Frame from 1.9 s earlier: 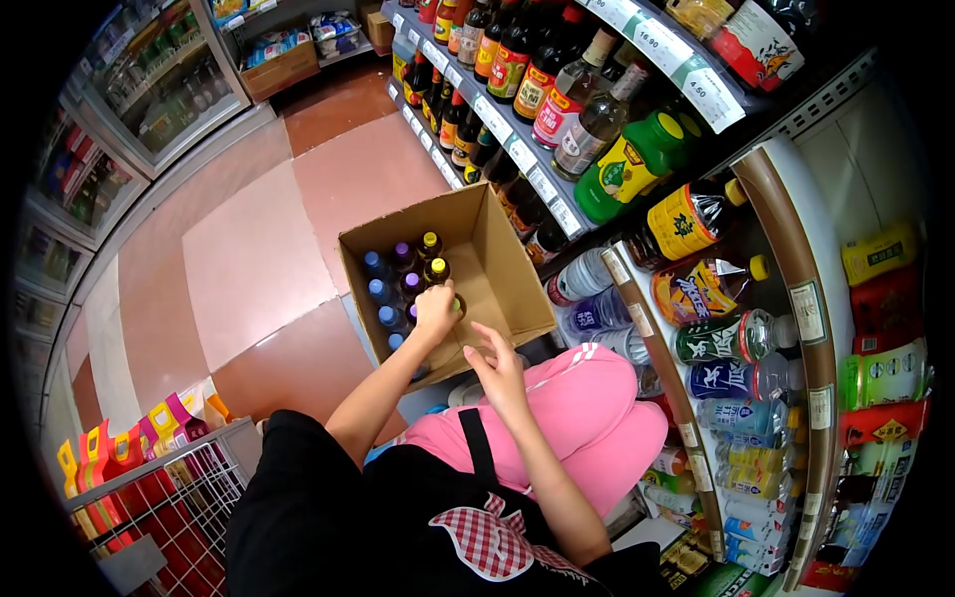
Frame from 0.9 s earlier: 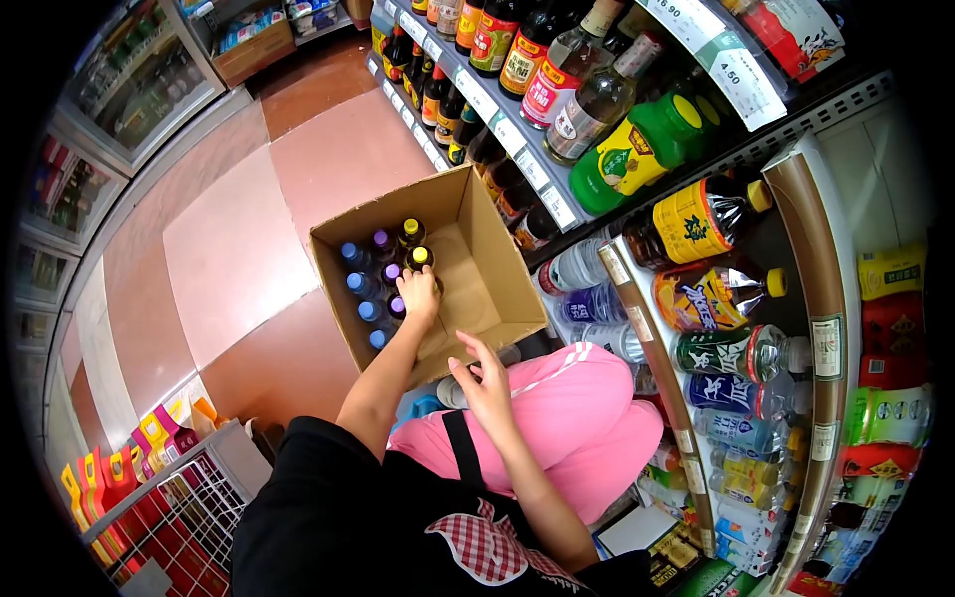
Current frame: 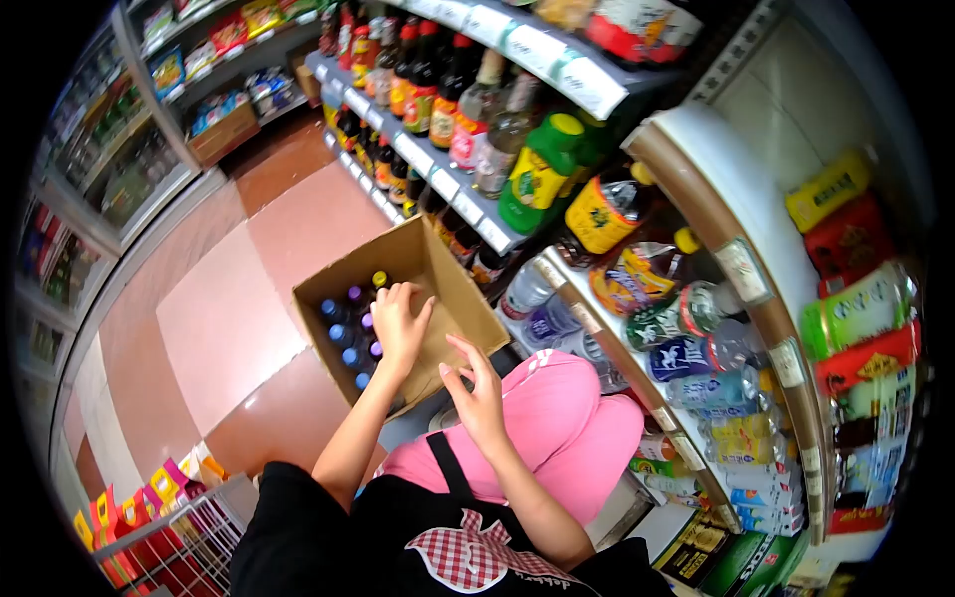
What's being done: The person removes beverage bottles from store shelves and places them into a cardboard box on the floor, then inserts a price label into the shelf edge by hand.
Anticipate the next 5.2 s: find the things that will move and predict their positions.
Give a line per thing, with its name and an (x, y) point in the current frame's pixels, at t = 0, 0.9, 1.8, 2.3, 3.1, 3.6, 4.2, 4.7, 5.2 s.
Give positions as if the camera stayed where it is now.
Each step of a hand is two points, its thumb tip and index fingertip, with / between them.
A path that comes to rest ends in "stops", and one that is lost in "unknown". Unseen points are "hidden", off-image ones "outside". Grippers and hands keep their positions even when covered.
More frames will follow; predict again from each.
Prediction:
yellow drink bottle with white cap: (830, 190) (830, 190) (811, 188) (824, 197) (828, 232) (826, 267) (765, 310) (471, 372) (435, 379)
left hand: (431, 302)/(419, 296) (820, 317)/(823, 298) (859, 164)/(853, 129) (864, 181)/(861, 150) (852, 262)/(871, 233) (843, 320)/(873, 310) (754, 461)/(823, 491) (495, 382)/(484, 378) (440, 380)/(429, 373)
right hand: (441, 367)/(450, 337) (725, 450)/(753, 407) (773, 461)/(781, 410) (768, 454)/(779, 403) (825, 416)/(818, 328) (840, 387)/(832, 298) (799, 529)/(776, 348) (519, 432)/(472, 385) (453, 410)/(430, 382)

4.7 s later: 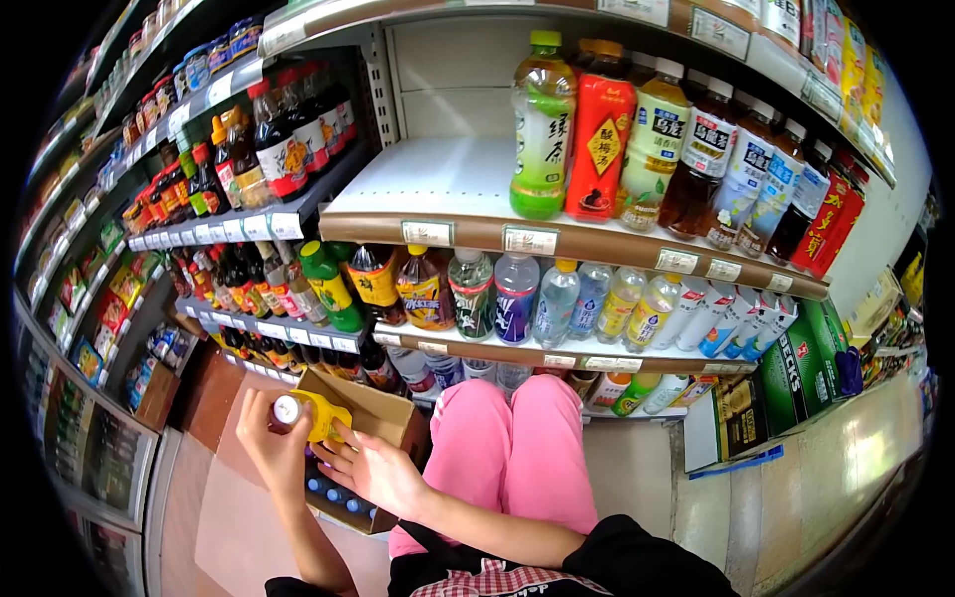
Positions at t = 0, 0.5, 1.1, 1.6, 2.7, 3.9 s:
yellow drink bottle with white cap: (316, 416) (349, 449) (344, 448) (336, 443) (343, 410) (338, 404)
left hand: (304, 405)/(289, 403) (332, 443)/(321, 441) (331, 445)/(320, 441) (338, 434)/(328, 430) (343, 409)/(335, 403) (339, 401)/(331, 390)
right hand: (359, 432)/(327, 425) (367, 463)/(350, 457) (366, 464)/(351, 456) (378, 450)/(365, 440) (364, 428)/(356, 426) (363, 432)/(352, 426)

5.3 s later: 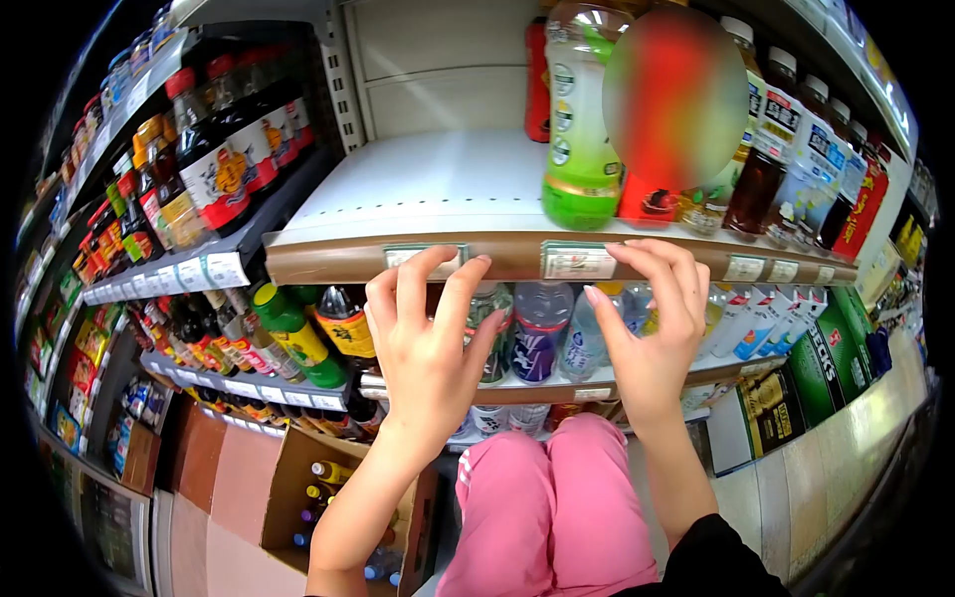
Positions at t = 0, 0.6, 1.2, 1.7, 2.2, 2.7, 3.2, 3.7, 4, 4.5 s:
white paper price label with green border: (577, 261) (577, 261) (577, 261) (577, 261) (579, 257) (572, 256) (572, 256) (575, 251) (579, 245) (583, 234)
left hand: (486, 317)/(481, 263) (535, 292)/(538, 246) (550, 289)/(544, 246) (548, 285)/(543, 251) (544, 286)/(546, 258) (546, 288)/(546, 260) (547, 283)/(545, 265) (545, 288)/(547, 258) stops
right hand: (597, 296)/(615, 254) (620, 287)/(641, 253) (620, 288)/(635, 248) (618, 288)/(631, 248) (619, 272)/(629, 246) (608, 232)/(616, 234) (597, 242)/(610, 237) (609, 234)/(613, 229) (603, 232)/(614, 227) (605, 224)/(620, 216)

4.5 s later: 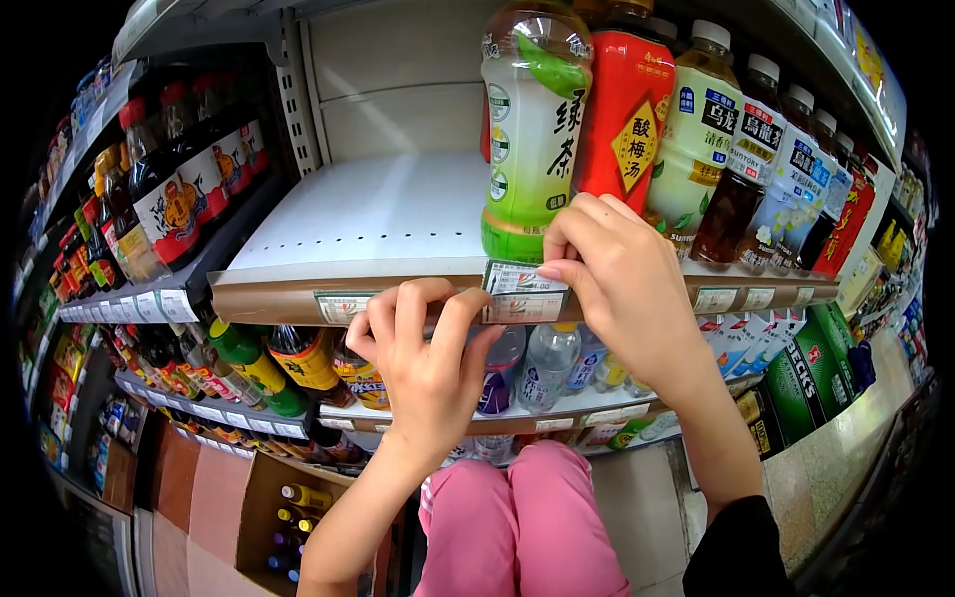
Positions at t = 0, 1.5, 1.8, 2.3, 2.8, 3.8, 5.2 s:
left hand: (486, 332)/(481, 300) (492, 309)/(501, 296) (491, 316)/(496, 310) (491, 309)/(492, 313) (490, 309)/(490, 312) (494, 308)/(491, 317) (497, 312)/(492, 322)
right hand: (548, 266)/(565, 257) (569, 300)/(567, 262) (574, 301)/(575, 285) (582, 283)/(588, 267) (583, 282)/(589, 268) (592, 285)/(591, 268) (556, 282)/(567, 274)

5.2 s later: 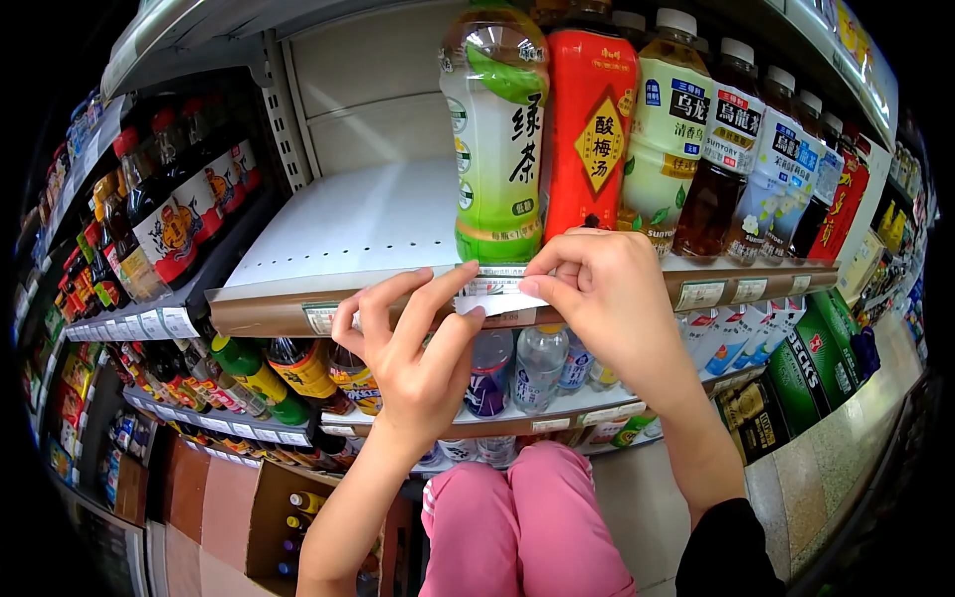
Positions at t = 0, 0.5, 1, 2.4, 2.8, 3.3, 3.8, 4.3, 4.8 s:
white paper price label with green border: (500, 287) (497, 284) (499, 285) (507, 299) (513, 286) (509, 296) (515, 306) (513, 309) (509, 315)
left hand: (472, 317)/(466, 327) (466, 325)/(468, 330) (483, 329)/(493, 309) (479, 340)/(496, 312) (478, 333)/(490, 276) (482, 337)/(494, 278) (487, 345)/(497, 289) (500, 346)/(501, 294) (500, 219)/(438, 143)
right hand: (528, 285)/(540, 277) (548, 292)/(554, 283) (554, 290)/(557, 268) (552, 290)/(556, 281) (545, 292)/(542, 270) (540, 292)/(541, 282) (547, 301)/(543, 290) (555, 323)/(544, 292) (565, 319)/(557, 268)

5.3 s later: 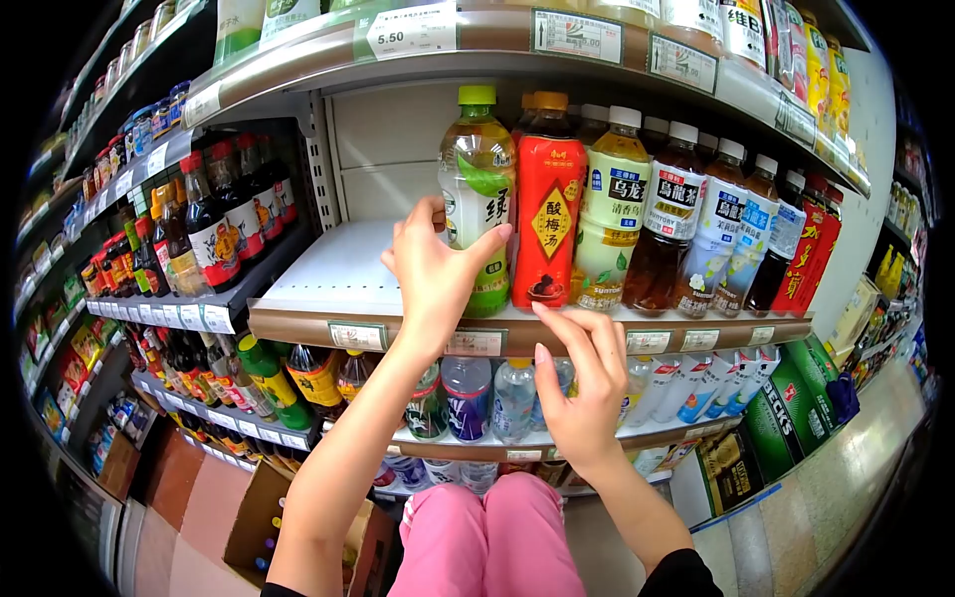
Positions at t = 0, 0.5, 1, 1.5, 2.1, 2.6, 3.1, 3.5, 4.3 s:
green tea bottle with lime cap: (477, 201) (484, 235) (424, 260) (272, 439) (267, 495) (265, 512) (299, 545) (325, 561) (346, 578)
left hand: (503, 230)/(446, 212) (490, 288)/(448, 231) (424, 286)/(375, 217) (307, 451)/(255, 396) (282, 480)/(254, 452) (264, 495)/(247, 480) (304, 540)/(286, 534) (327, 565)/(310, 560) (347, 581)/(333, 573)
right hand: (545, 352)/(541, 306) (456, 189)/(497, 107) (416, 288)/(431, 231) (242, 474)/(220, 442) (241, 468)/(259, 446) (250, 486)/(258, 457) (294, 524)/(284, 496) (312, 551)/(300, 525) (329, 567)/(320, 545)

